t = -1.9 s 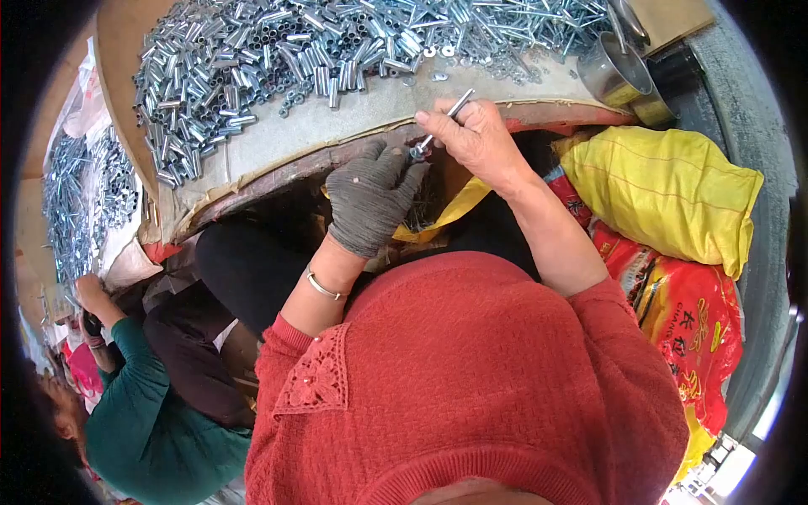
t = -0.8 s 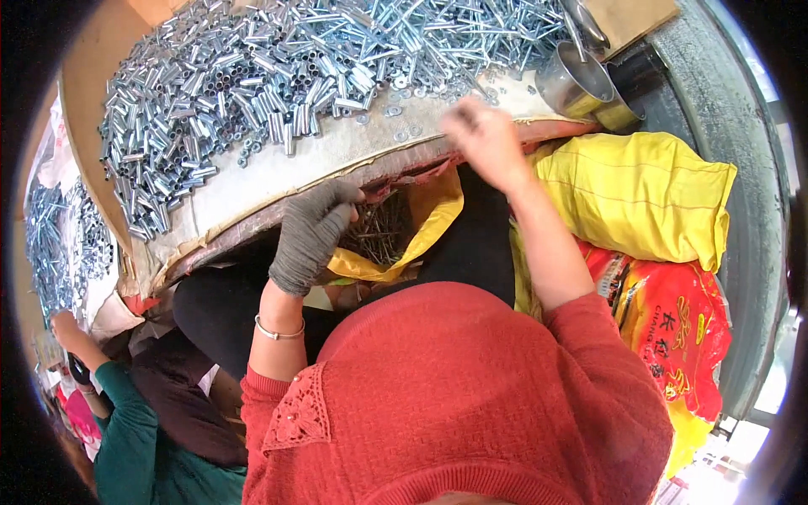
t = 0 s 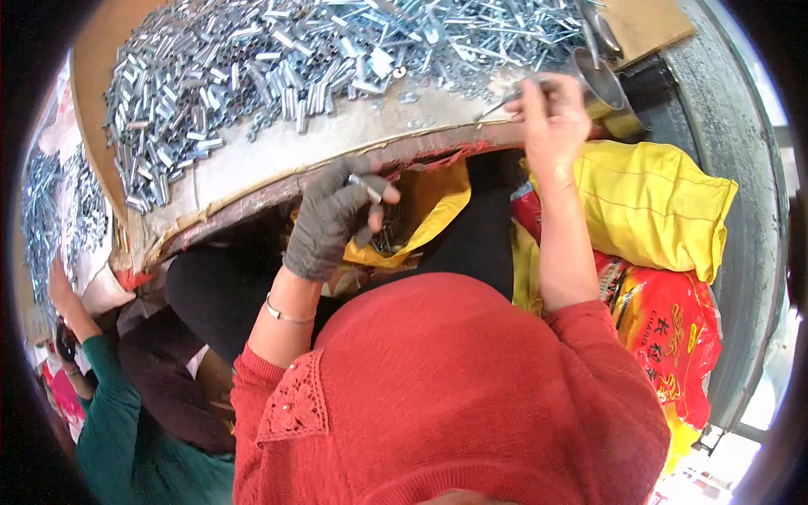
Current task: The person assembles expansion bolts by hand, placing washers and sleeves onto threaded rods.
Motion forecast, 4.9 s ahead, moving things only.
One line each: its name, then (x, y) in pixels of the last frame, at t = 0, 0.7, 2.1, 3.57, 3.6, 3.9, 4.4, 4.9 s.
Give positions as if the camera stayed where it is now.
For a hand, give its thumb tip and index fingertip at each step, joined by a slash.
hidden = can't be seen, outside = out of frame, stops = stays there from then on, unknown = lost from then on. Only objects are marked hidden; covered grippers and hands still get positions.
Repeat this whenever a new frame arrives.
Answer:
threaded steel rod: (505, 101) (397, 183) (353, 154) (363, 156) (363, 156) (358, 154) (364, 152) (309, 142)
metal sleeve: (366, 188) (344, 162) (380, 208) hidden hidden hidden hidden hidden
left hand: (370, 181)/(380, 169) (325, 159)/(345, 137) (389, 183)/(384, 203) (388, 195)/(387, 205) (387, 194)/(387, 205) (388, 194)/(385, 201) (390, 197)/(387, 204) (341, 171)/(343, 182)
right hand: (523, 84)/(531, 86) (435, 200)/(436, 196) (513, 48)/(527, 52) (507, 92)/(512, 85) (504, 94)/(509, 87) (506, 90)/(512, 82) (512, 92)/(524, 90) (410, 107)/(417, 102)

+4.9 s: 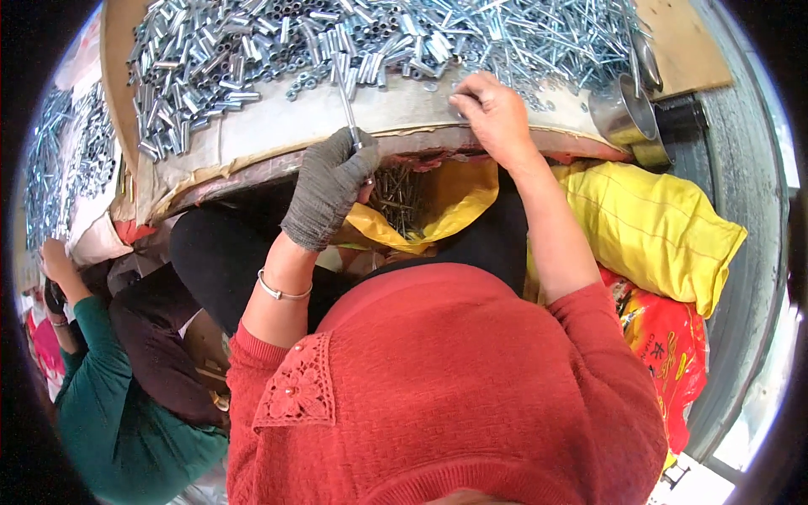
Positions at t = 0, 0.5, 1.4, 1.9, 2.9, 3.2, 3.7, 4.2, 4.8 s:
threaded steel rod: (348, 114) (411, 133) (376, 119) (394, 123) (432, 145) (447, 140) (403, 113) (452, 137) (415, 213)
flat steel washer: hidden (456, 95) (375, 138) (388, 149) (403, 165) (398, 159) (389, 147) (421, 164) hidden
left hand: (378, 149)/(377, 161) (388, 175)/(373, 169) (390, 162)/(378, 177) (395, 175)/(385, 172) (399, 182)/(386, 170) (417, 193)/(409, 177) (397, 167)/(383, 166) (413, 181)/(404, 172) (385, 189)/(376, 168)
right hand: (453, 97)/(460, 93) (460, 90)/(453, 86) (426, 78)/(425, 72) (415, 75)/(427, 67) (450, 139)/(442, 129) (385, 157)/(379, 150) (465, 118)/(415, 116) (443, 127)/(435, 141) (433, 196)/(438, 174)

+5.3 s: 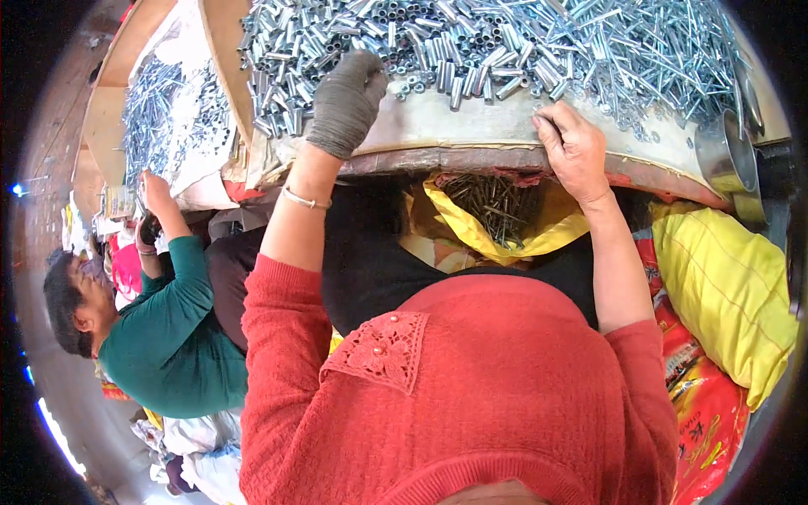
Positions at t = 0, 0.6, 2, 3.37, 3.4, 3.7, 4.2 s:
threaded steel rod: hidden hidden hidden (589, 125) (581, 139) (557, 189) (566, 214)
handful of metal sleeves: hidden hidden (442, 136) (468, 186) (468, 187) (480, 198) (502, 193)
left hand: (385, 80)/(384, 68) (465, 89)/(442, 82) (444, 105)/(461, 102) (471, 150)/(493, 151) (468, 150)/(491, 149) (490, 161)/(509, 156) (513, 199)/(522, 188)
right hand: (537, 121)/(542, 117) (533, 123)/(538, 122) (527, 120)/(533, 116) (592, 164)/(602, 158) (587, 175)/(596, 169) (579, 222)/(580, 211) (589, 231)/(594, 223)

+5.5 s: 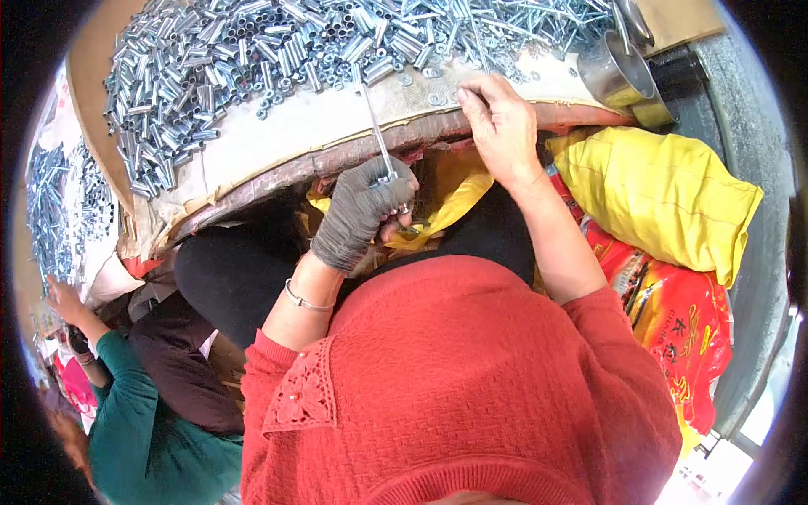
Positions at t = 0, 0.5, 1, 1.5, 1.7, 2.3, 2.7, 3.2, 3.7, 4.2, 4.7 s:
threaded steel rod: (379, 135) (383, 140) (385, 141) (381, 141) (382, 141) (375, 136) (280, 116) (296, 111) (296, 123) (354, 136) (366, 125)
handful of metal sleeves: (394, 202) (378, 187) (380, 189) (378, 186) (379, 185) (366, 184) (293, 161) (305, 160) (303, 170) (348, 185) (360, 181)
left hand: (414, 182)/(412, 189) (405, 189)/(403, 191) (407, 191)/(401, 202) (405, 188)/(397, 197) (405, 190)/(399, 196) (387, 184)/(375, 187) (316, 153)/(320, 158) (327, 153)/(331, 161) (326, 161)/(326, 171) (374, 180)/(371, 190) (386, 181)/(381, 187)
right hand: (459, 100)/(460, 88) (517, 91)/(514, 84) (522, 76)/(524, 72) (503, 74)/(513, 67) (456, 84)/(458, 74) (426, 84)/(433, 87) (395, 76)/(391, 77) (397, 90)/(396, 84) (600, 30)/(603, 30) (539, 65)/(539, 65) (529, 77)/(534, 76)

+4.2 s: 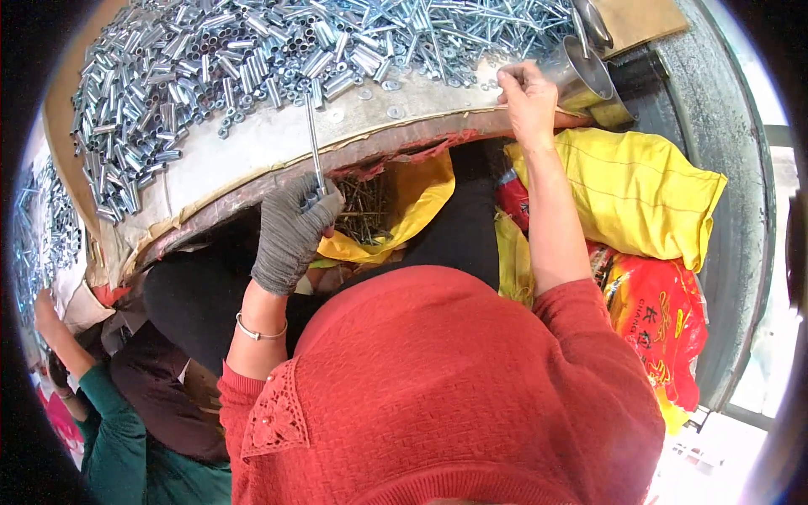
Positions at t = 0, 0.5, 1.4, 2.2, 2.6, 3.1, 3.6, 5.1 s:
threaded steel rod: (316, 151) (327, 139) (320, 141) (293, 129) (214, 121) (322, 142) (369, 177) (373, 149)
handful of metal sleeves: (311, 202) (323, 197) (314, 192) (261, 182) (235, 177) (303, 195) (336, 221) (338, 206)
flat steel washer: hidden hidden hidden (300, 83) (232, 148) (313, 177) (351, 209) (359, 187)
left hand: (337, 196)/(334, 206) (349, 196)/(344, 202) (329, 192)/(319, 190) (290, 176)/(282, 167) (254, 161)/(258, 158) (314, 194)/(304, 185) (351, 228)/(344, 222) (367, 202)/(354, 204)
right hand: (499, 73)/(498, 74) (488, 86)/(493, 84) (386, 93)/(393, 84) (301, 65)/(283, 86) (238, 141)/(235, 119) (330, 77)/(315, 81) (400, 141)/(387, 133) (357, 128)/(354, 149)

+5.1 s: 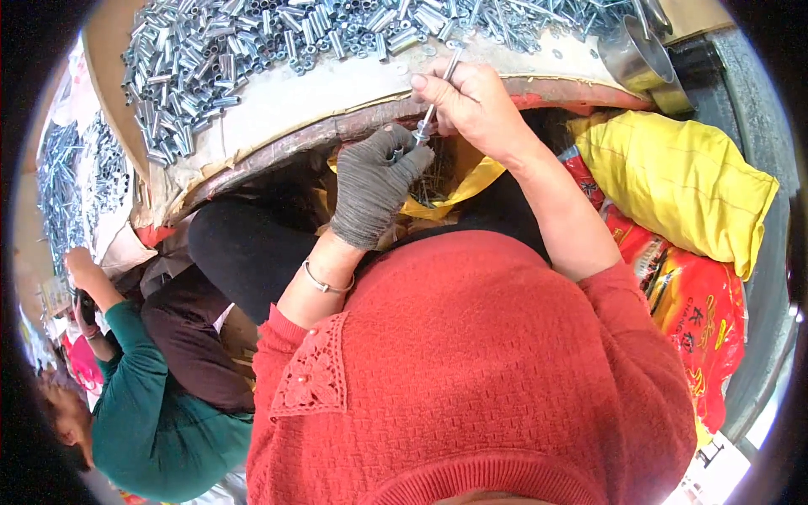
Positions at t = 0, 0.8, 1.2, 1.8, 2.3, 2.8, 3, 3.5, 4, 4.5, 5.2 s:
threaded steel rod: (436, 101) (458, 111) hidden hidden hidden hidden hidden hidden hidden hidden hidden
threaded steel rod: hidden hidden hidden hidden (449, 62) (440, 134) (451, 145) (385, 123) (385, 116) (384, 109) (376, 109)
handful of metal sleeves: (398, 155) (408, 160) (392, 138) (360, 150) (358, 159) (364, 172) (371, 183) (369, 168) (378, 170) (388, 172) (381, 179)
left hand: (428, 154)/(414, 156) (430, 156)/(421, 144) (419, 146)/(422, 139) (339, 113)/(372, 107) (344, 113)/(376, 104) (362, 126)/(388, 127) (386, 130)/(395, 141) (370, 120)/(379, 116) (410, 153)/(401, 122) (400, 132)/(406, 146) (396, 137)/(399, 154)
right hand: (420, 77)/(417, 101) (429, 127)/(450, 135) (504, 43)/(517, 45) outside (474, 85)/(485, 84) (487, 139)/(489, 136) (496, 149)/(498, 149) (381, 125)/(400, 92) (316, 153)/(334, 104) (521, 50)/(522, 45) (506, 55)/(509, 51)

